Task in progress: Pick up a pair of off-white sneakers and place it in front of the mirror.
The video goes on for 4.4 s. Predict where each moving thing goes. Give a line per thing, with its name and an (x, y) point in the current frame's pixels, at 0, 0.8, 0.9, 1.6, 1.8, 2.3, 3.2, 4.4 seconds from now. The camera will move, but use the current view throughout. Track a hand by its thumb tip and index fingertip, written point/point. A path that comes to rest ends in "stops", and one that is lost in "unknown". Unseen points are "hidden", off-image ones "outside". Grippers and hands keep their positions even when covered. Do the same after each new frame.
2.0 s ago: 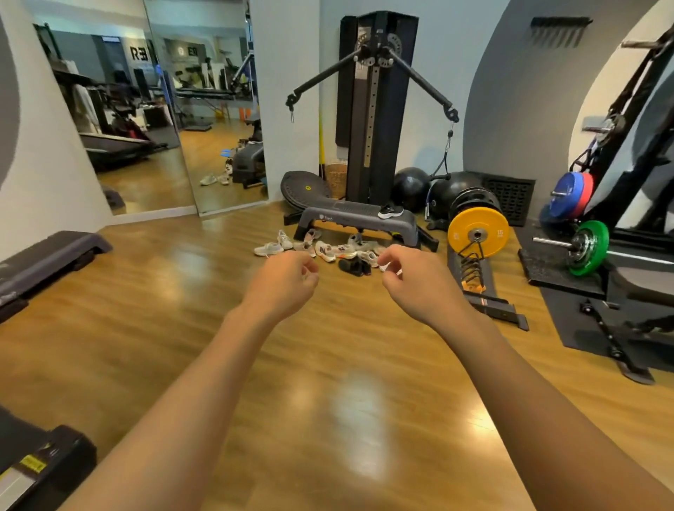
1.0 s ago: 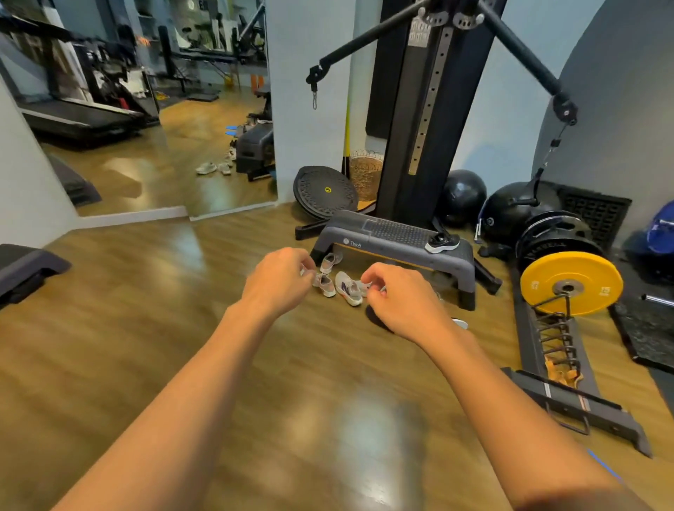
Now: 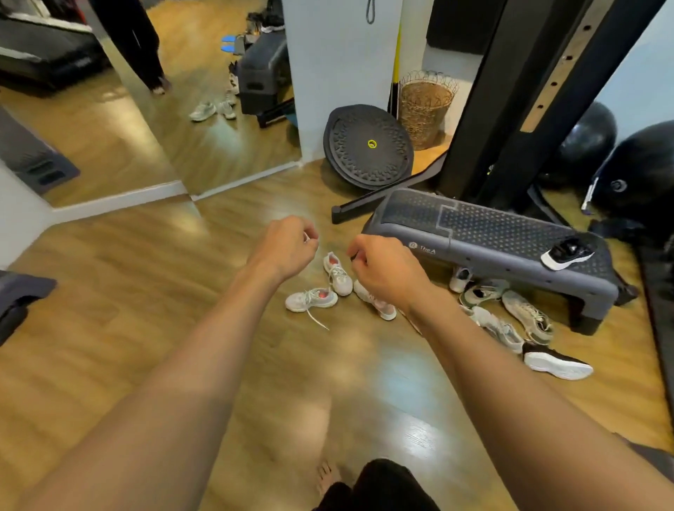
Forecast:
off-white sneaker: (338, 274) (338, 274) (338, 274) (338, 274) (335, 274) (332, 264) (318, 250) (284, 246)
off-white sneaker: (312, 300) (312, 300) (312, 300) (312, 300) (307, 298) (320, 286) (329, 266) (296, 263)
left hand: (313, 238)/(319, 239) (312, 162)/(316, 167) (314, 174)/(319, 178) (314, 270)/(324, 267) (326, 269)/(334, 264) (327, 256)/(329, 252) (317, 265)/(326, 260) (293, 252)/(292, 241)
right hand: (358, 256)/(346, 251) (324, 181)/(323, 178) (326, 190)/(326, 187) (320, 283)/(322, 280) (321, 296)/(326, 295) (326, 283)/(330, 289) (328, 275)/(332, 273) (294, 252)/(299, 254)

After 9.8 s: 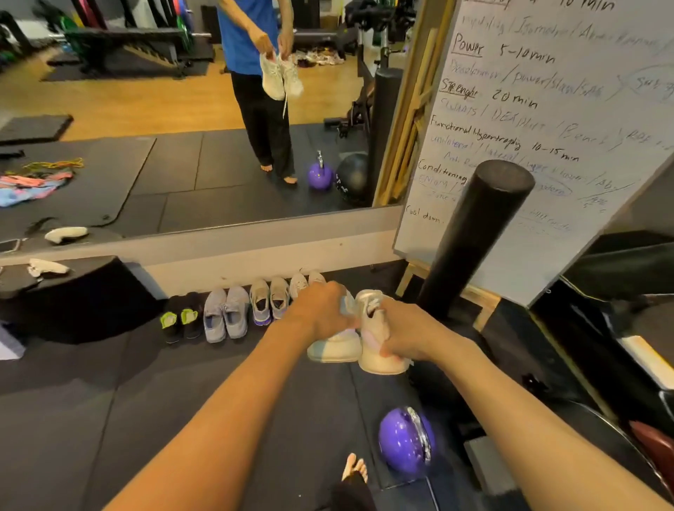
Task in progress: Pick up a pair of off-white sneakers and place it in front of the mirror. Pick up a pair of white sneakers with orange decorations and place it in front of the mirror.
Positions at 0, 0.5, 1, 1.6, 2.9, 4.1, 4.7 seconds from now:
off-white sneaker: (337, 335) (335, 265) (341, 274) (338, 287) (355, 221) hidden hidden
off-white sneaker: (379, 333) (364, 265) (362, 274) (355, 287) (364, 216) hidden hidden
left hand: (358, 318)/(344, 300) (343, 273)/(340, 265) (343, 287)/(342, 282) (344, 298)/(342, 296) (367, 196)/(369, 192) unknown
right hand: (376, 351)/(373, 316) (361, 276)/(362, 265) (369, 289)/(366, 282) (360, 302)/(359, 297) (374, 199)/(373, 192) unknown

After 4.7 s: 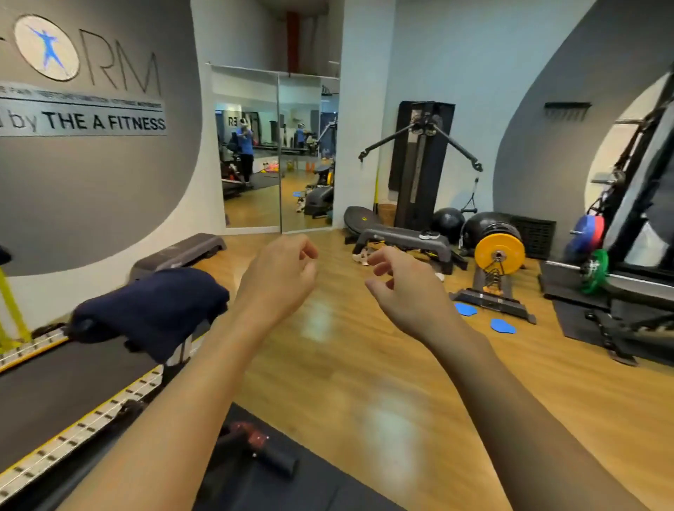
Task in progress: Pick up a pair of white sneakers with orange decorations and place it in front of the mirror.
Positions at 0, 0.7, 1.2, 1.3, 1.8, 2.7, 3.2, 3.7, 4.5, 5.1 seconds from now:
left hand: (318, 252)/(324, 247) (388, 198)/(391, 198) (382, 188)/(387, 189) (383, 188)/(388, 188) (381, 186)/(384, 186) (387, 182)/(390, 183) (384, 189)/(386, 189) (388, 207)/(390, 208) (382, 258)/(379, 258) (374, 255)/(371, 256)
right hand: (371, 270)/(371, 253) (422, 207)/(422, 204) (414, 191)/(415, 188) (415, 190)/(416, 187) (403, 187)/(402, 185) (401, 183)/(400, 182) (397, 188)/(396, 187) (398, 205)/(397, 206) (388, 258)/(390, 259) (384, 253)/(387, 254)

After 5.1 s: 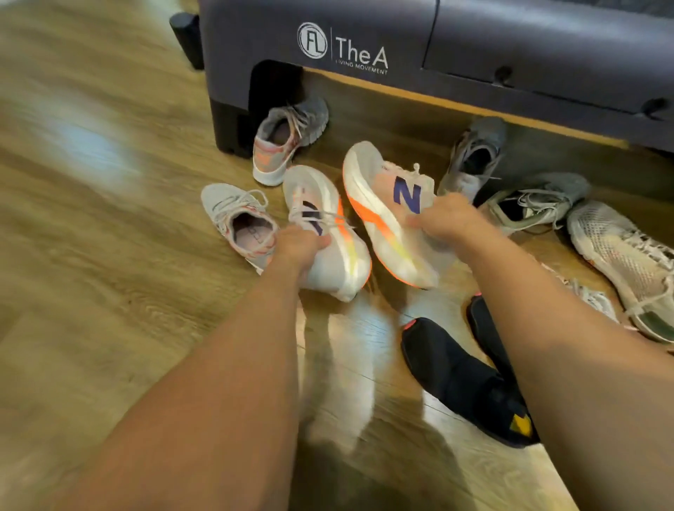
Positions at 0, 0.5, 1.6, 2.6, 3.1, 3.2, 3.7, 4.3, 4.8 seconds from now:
white sneaker with orange accents and navy logo: (325, 232) (311, 223) (334, 280) hidden hidden hidden hidden hidden hidden
white sneaker with orange accents and navy logo: (396, 215) (391, 228) (395, 270) hidden hidden hidden hidden hidden hidden
left hand: (327, 238)/(315, 233) (309, 239)/(310, 230) (343, 278)/(328, 250) unknown
right hand: (407, 218)/(425, 217) (397, 230)/(406, 229) (378, 266)/(388, 251) unknown

